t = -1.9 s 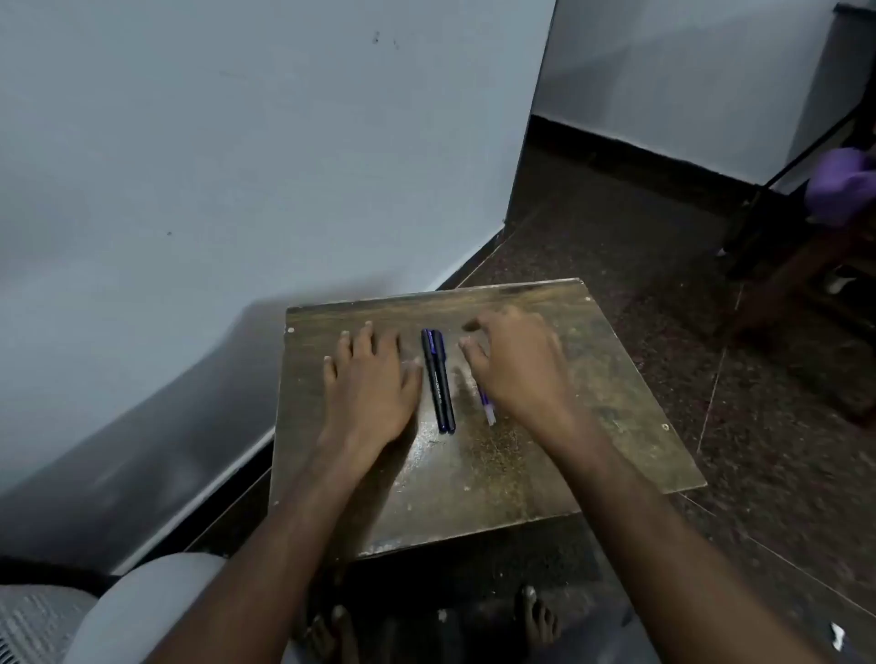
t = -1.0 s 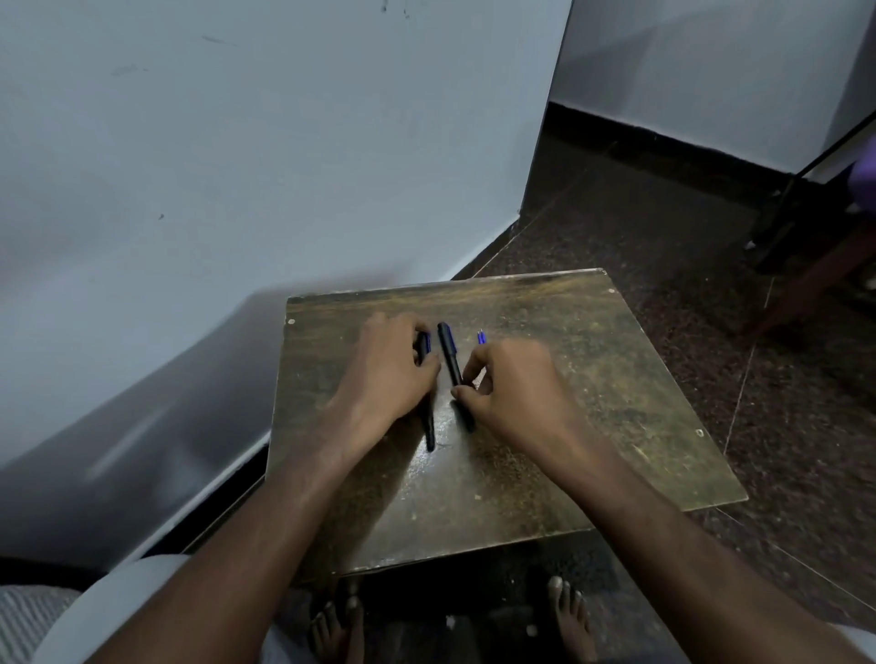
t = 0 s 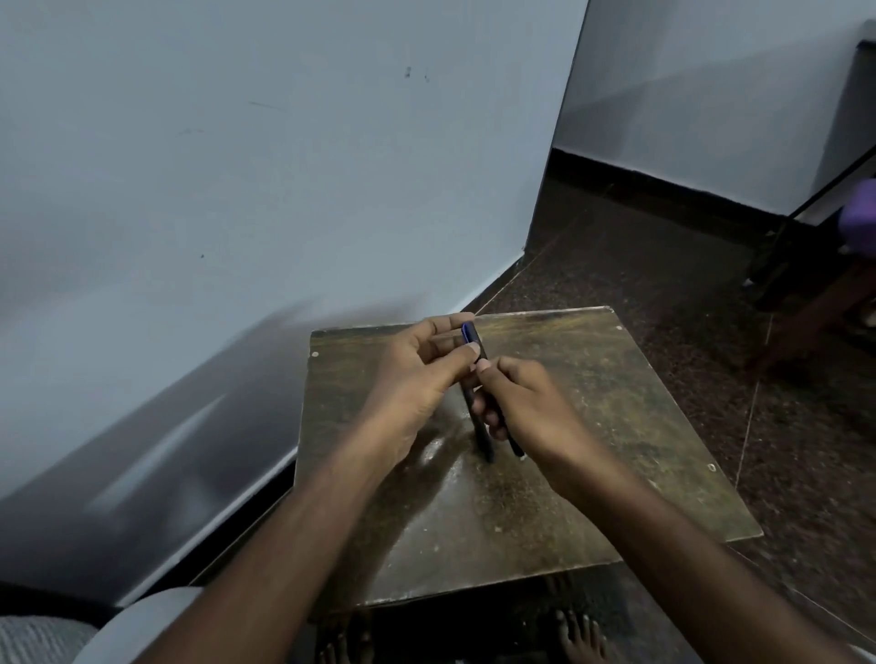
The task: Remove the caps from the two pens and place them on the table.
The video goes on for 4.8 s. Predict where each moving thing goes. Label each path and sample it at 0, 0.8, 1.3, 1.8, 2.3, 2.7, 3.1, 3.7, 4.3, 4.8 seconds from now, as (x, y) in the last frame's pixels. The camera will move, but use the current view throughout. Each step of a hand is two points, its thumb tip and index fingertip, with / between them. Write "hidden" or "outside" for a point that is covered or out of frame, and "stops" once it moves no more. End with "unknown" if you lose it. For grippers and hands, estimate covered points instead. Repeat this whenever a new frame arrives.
black pen barrel: (498, 408) (521, 396) (515, 415) (482, 426) (493, 428) (487, 431) (492, 431) (503, 442) (509, 443) (497, 427)
black and blue pen cap: (471, 338) (425, 360) hidden hidden hidden hidden hidden (417, 383) (417, 383) hidden
blue-tipped pen grip section: hidden (496, 376) (494, 356) (481, 363) (484, 370) (478, 378) (479, 378) (424, 333) (422, 416) (482, 444)
blue ink cartridge: hidden hidden hidden hidden hidden hidden hidden (469, 384) (473, 379) (483, 355)
left hand: (474, 350)/(472, 324) (430, 356)/(423, 360) (448, 336)/(451, 338) (470, 337)/(486, 340) (482, 318)/(493, 345) (485, 323)/(477, 351) (487, 330)/(477, 352) (433, 316)/(420, 323) (443, 419)/(413, 431) (459, 365)/(448, 375)
right hand: (486, 362)/(468, 389) (504, 391)/(525, 425) (499, 385)/(481, 391) (477, 393)/(461, 398) (462, 400)/(479, 395) (459, 406)/(476, 400) (462, 404)/(481, 400) (462, 420)/(472, 398) (468, 417)/(479, 396) (475, 379)/(480, 384)

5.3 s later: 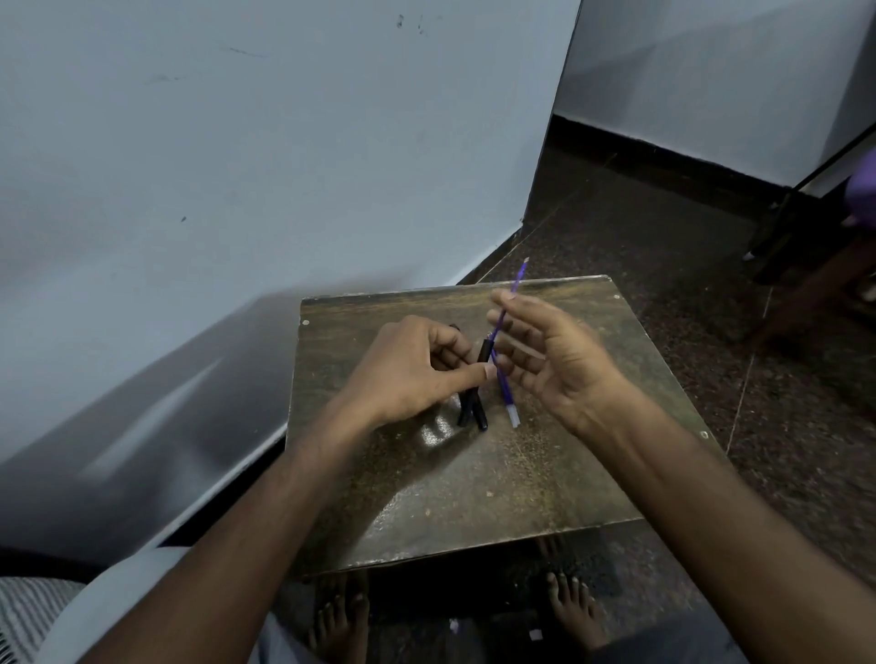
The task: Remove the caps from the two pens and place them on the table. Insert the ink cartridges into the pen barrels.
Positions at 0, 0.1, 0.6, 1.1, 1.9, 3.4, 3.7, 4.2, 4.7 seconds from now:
black pen barrel: (475, 378) (475, 379) (461, 363) (460, 363) (458, 361) (486, 382) (485, 372) (433, 320) (445, 329)
blue ink cartridge: (508, 300) (544, 286) (586, 361) (579, 363) hidden hidden hidden hidden (564, 355)
blue ink cartridge: (509, 393) (509, 393) (509, 393) (509, 393) (509, 379) (527, 291) (520, 279) (427, 261) (438, 272)
left hand: (497, 367)/(481, 366) (494, 369)/(478, 371) (474, 342)/(461, 348) (474, 342)/(461, 347) (472, 341)/(460, 346) (503, 372)/(489, 374) (499, 361)/(487, 362) (440, 298)/(432, 305) (455, 312)/(445, 314)
right hand: (497, 299)/(488, 303) (537, 276)/(534, 279) (568, 352)/(585, 360) (566, 352)/(583, 358) (502, 374)/(522, 377) (513, 285)/(539, 252) (499, 290)/(531, 249) (473, 403)/(457, 364) (457, 412)/(448, 366)

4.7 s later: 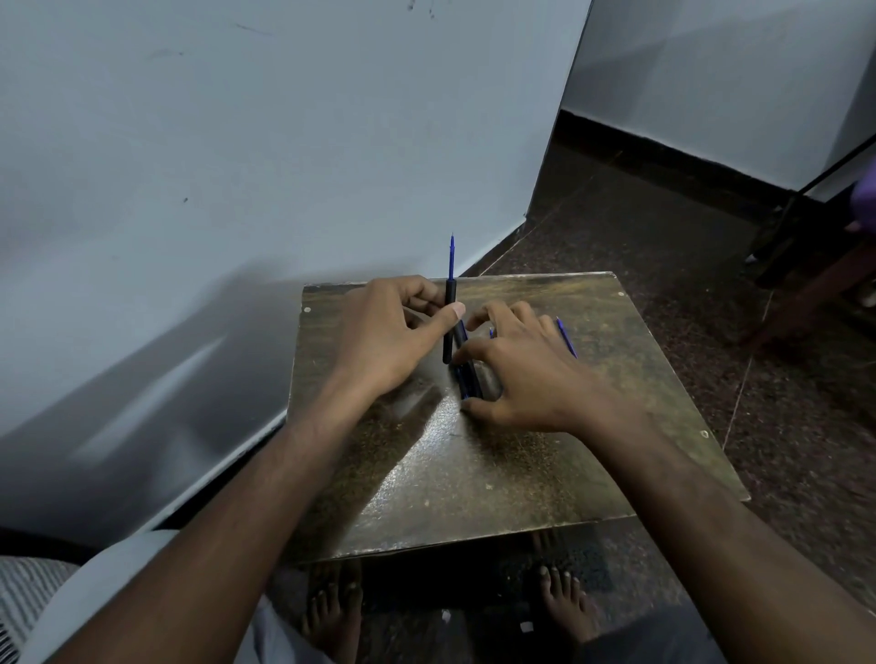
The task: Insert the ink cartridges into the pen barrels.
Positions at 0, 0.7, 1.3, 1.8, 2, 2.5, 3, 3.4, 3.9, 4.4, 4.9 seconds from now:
black pen barrel: (449, 320) (475, 359) (470, 359) (473, 348) (477, 350) (479, 355) (479, 357) (478, 356) (475, 351) (472, 353) (505, 340)
blue-tipped pen grip section: (461, 382) (547, 253) (524, 265) (499, 287) (500, 288) (499, 295) (499, 306) (502, 306) (497, 298) (491, 301) (513, 268)
blue ink cartridge: (452, 257) (507, 301) (501, 307) hidden hidden hidden hidden hidden hidden hidden hidden
left hand: (459, 303)/(449, 305) (491, 349)/(485, 343) (488, 348)/(483, 338) (487, 335)/(482, 334) (492, 337)/(489, 332) (494, 340)/(490, 341) (497, 345)/(495, 346) (495, 344)/(493, 347) (491, 337)/(488, 338) (489, 341)/(477, 346) (447, 285)/(426, 308)
right hand: (458, 404)/(450, 358) (531, 281)/(556, 232) (512, 292)/(531, 240) (496, 294)/(497, 278) (489, 289)/(502, 295) (511, 273)/(495, 276) (501, 282)/(500, 292) (503, 278)/(510, 297) (504, 275)/(495, 287) (494, 283)/(492, 285) (507, 282)/(494, 310)

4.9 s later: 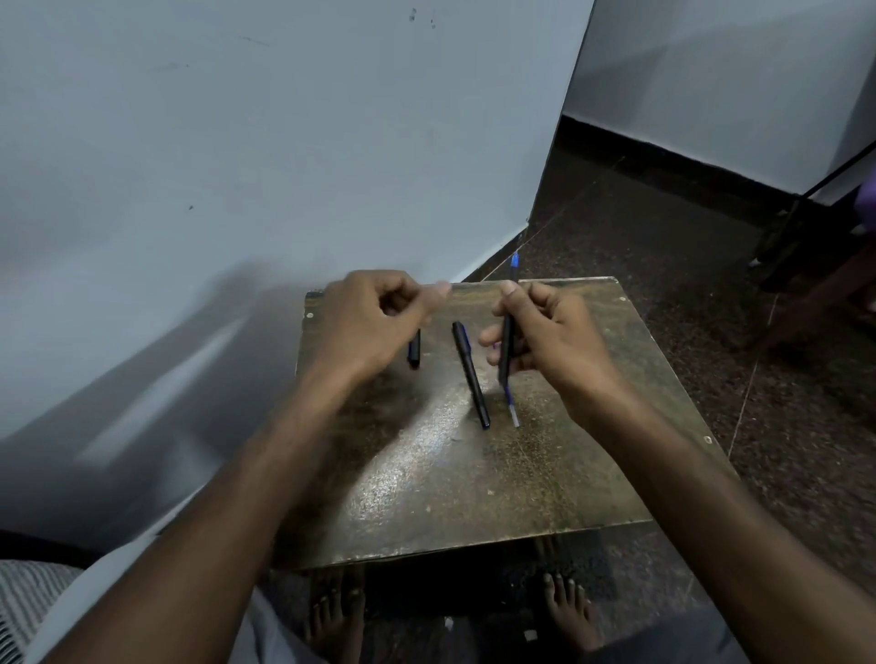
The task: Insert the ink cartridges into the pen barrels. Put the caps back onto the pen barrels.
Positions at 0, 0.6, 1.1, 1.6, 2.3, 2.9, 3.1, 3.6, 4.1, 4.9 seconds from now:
black pen barrel: (506, 345) (486, 399) (482, 404) (486, 403) (467, 387) (437, 399) (431, 400) (431, 409) stops
black pen barrel: (475, 387) (475, 387) (475, 387) (475, 387) (475, 387) (474, 379) (476, 380) (458, 355) (463, 331) (390, 351)
black and blue pen cap: (413, 350) (423, 327) (428, 303) (432, 306) (455, 311) (427, 340) (422, 344) hidden hidden (424, 347)
black and blue pen cap: (461, 338) (461, 338) (461, 338) (461, 338) (461, 338) (461, 338) (462, 337) (451, 284) (480, 297) (453, 351)
blue-tipped pen grip section: (513, 274) (460, 340) (449, 343) (454, 345) hidden hidden hidden hidden hidden (410, 275)
left hand: (448, 291)/(427, 314) (426, 325)/(423, 325) (425, 292)/(421, 283) (432, 296)/(422, 287) (461, 313)/(451, 295) (443, 347)/(426, 322) (442, 341)/(424, 318) (454, 296)/(469, 309) (473, 302)/(486, 332) (411, 279)/(436, 281)
right hand: (508, 288)/(495, 315) (468, 374)/(463, 374) (459, 379)/(462, 387) (464, 378)/(467, 386) (452, 352)/(458, 360) (463, 375)/(489, 389) (473, 380)/(491, 395) (464, 331)/(473, 352) (494, 296)/(482, 306) (451, 333)/(471, 358)

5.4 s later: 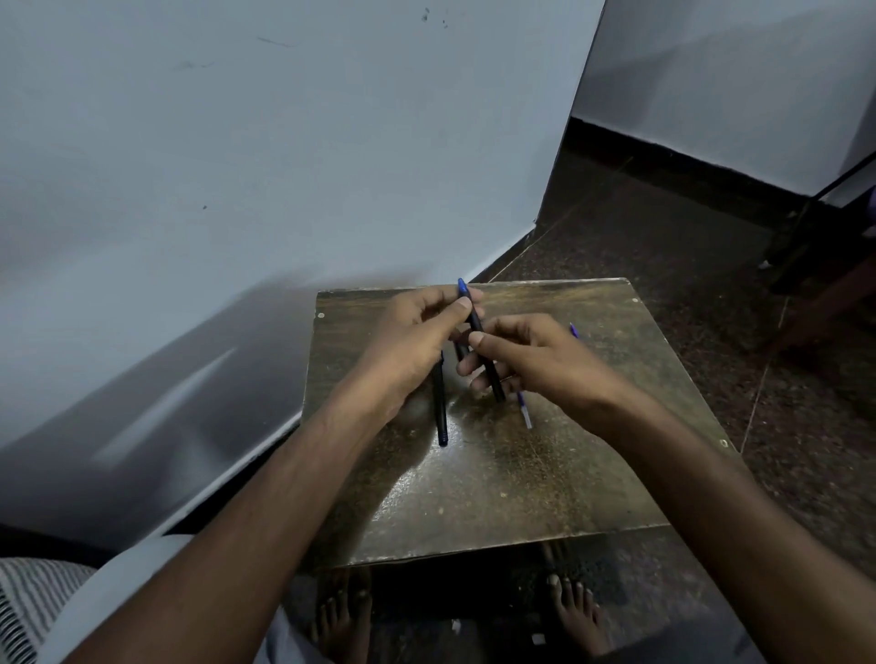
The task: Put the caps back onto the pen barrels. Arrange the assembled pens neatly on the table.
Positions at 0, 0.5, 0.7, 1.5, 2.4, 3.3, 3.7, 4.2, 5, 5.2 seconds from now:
black pen barrel: (489, 363) (507, 396) (503, 396) (507, 388) (516, 416) (530, 364) (506, 366) (502, 359) (503, 353) (495, 350)
blue-tipped pen grip section: (467, 297) (493, 331) (490, 327) (497, 320) (459, 300) (469, 402) stops
blue ink cartridge: hidden hidden hidden hidden (480, 358) (527, 297) (528, 294) (610, 282) (602, 362) (602, 362)
left hand: (460, 300)/(476, 296) (485, 315)/(500, 313) (504, 311)/(489, 324) (498, 321)/(496, 316) (447, 272)/(457, 274) (500, 334)/(500, 337) (524, 357)/(503, 354) (514, 360)/(498, 357) (513, 354)/(497, 351) (507, 348)/(491, 341)
right hand: (477, 336)/(464, 351) (490, 374)/(481, 379) (480, 382)/(487, 378) (478, 372)/(497, 372) (486, 411)/(500, 403) (510, 346)/(516, 351) (510, 325)/(505, 335) (608, 266)/(600, 271) (603, 324)/(602, 331) (542, 340)/(554, 349)

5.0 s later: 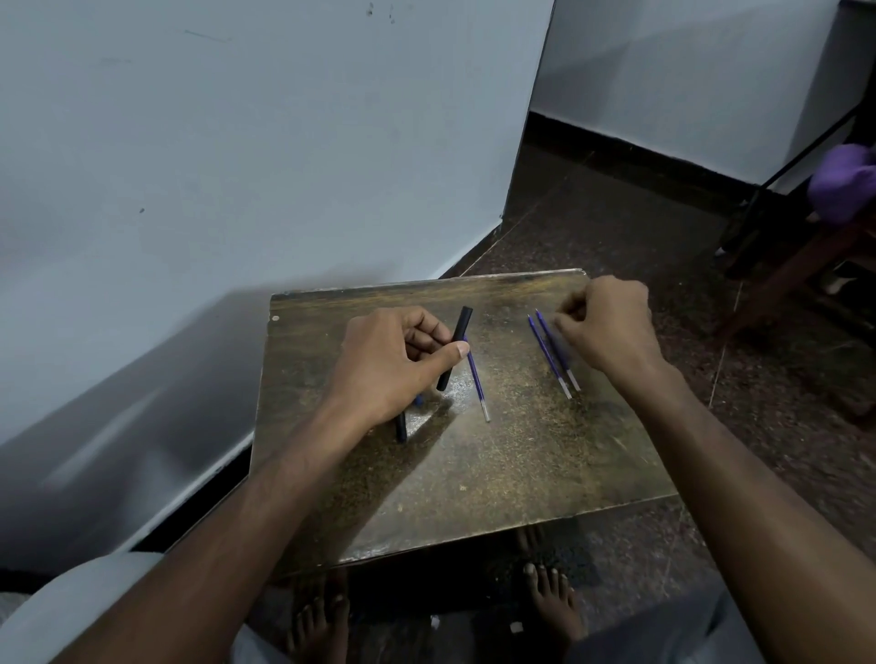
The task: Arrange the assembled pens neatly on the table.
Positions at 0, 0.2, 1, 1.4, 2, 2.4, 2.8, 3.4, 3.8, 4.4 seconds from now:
black pen barrel: (454, 348) (447, 345) (447, 347) (449, 351) (449, 341) (400, 303) (401, 307) (440, 333) stops
blue-tipped pen grip section: (418, 401) (418, 401) (418, 401) (418, 401) (418, 401) (418, 401) (417, 372) (500, 262) (503, 246) (470, 285)
blue ink cartridge: (478, 383) (478, 383) (487, 328) (503, 278) (473, 269) (392, 241) (388, 246) (452, 284) (466, 295) hidden
left hand: (466, 348)/(450, 346) (460, 343)/(445, 336) (460, 344)/(445, 337) (462, 350)/(447, 342) (461, 343)/(450, 336) (406, 299)/(393, 293) (409, 302)/(397, 296) (444, 341)/(444, 328) (455, 353)/(451, 337) (452, 345)/(449, 330)
right hand: (557, 314)/(557, 321) (498, 332)/(509, 341) (485, 327)/(494, 353) (502, 275)/(501, 277) (467, 286)/(474, 290) (419, 387)/(429, 387) (419, 375)/(442, 379) (500, 281)/(494, 277) (501, 260)/(498, 257) (467, 301)/(468, 308)

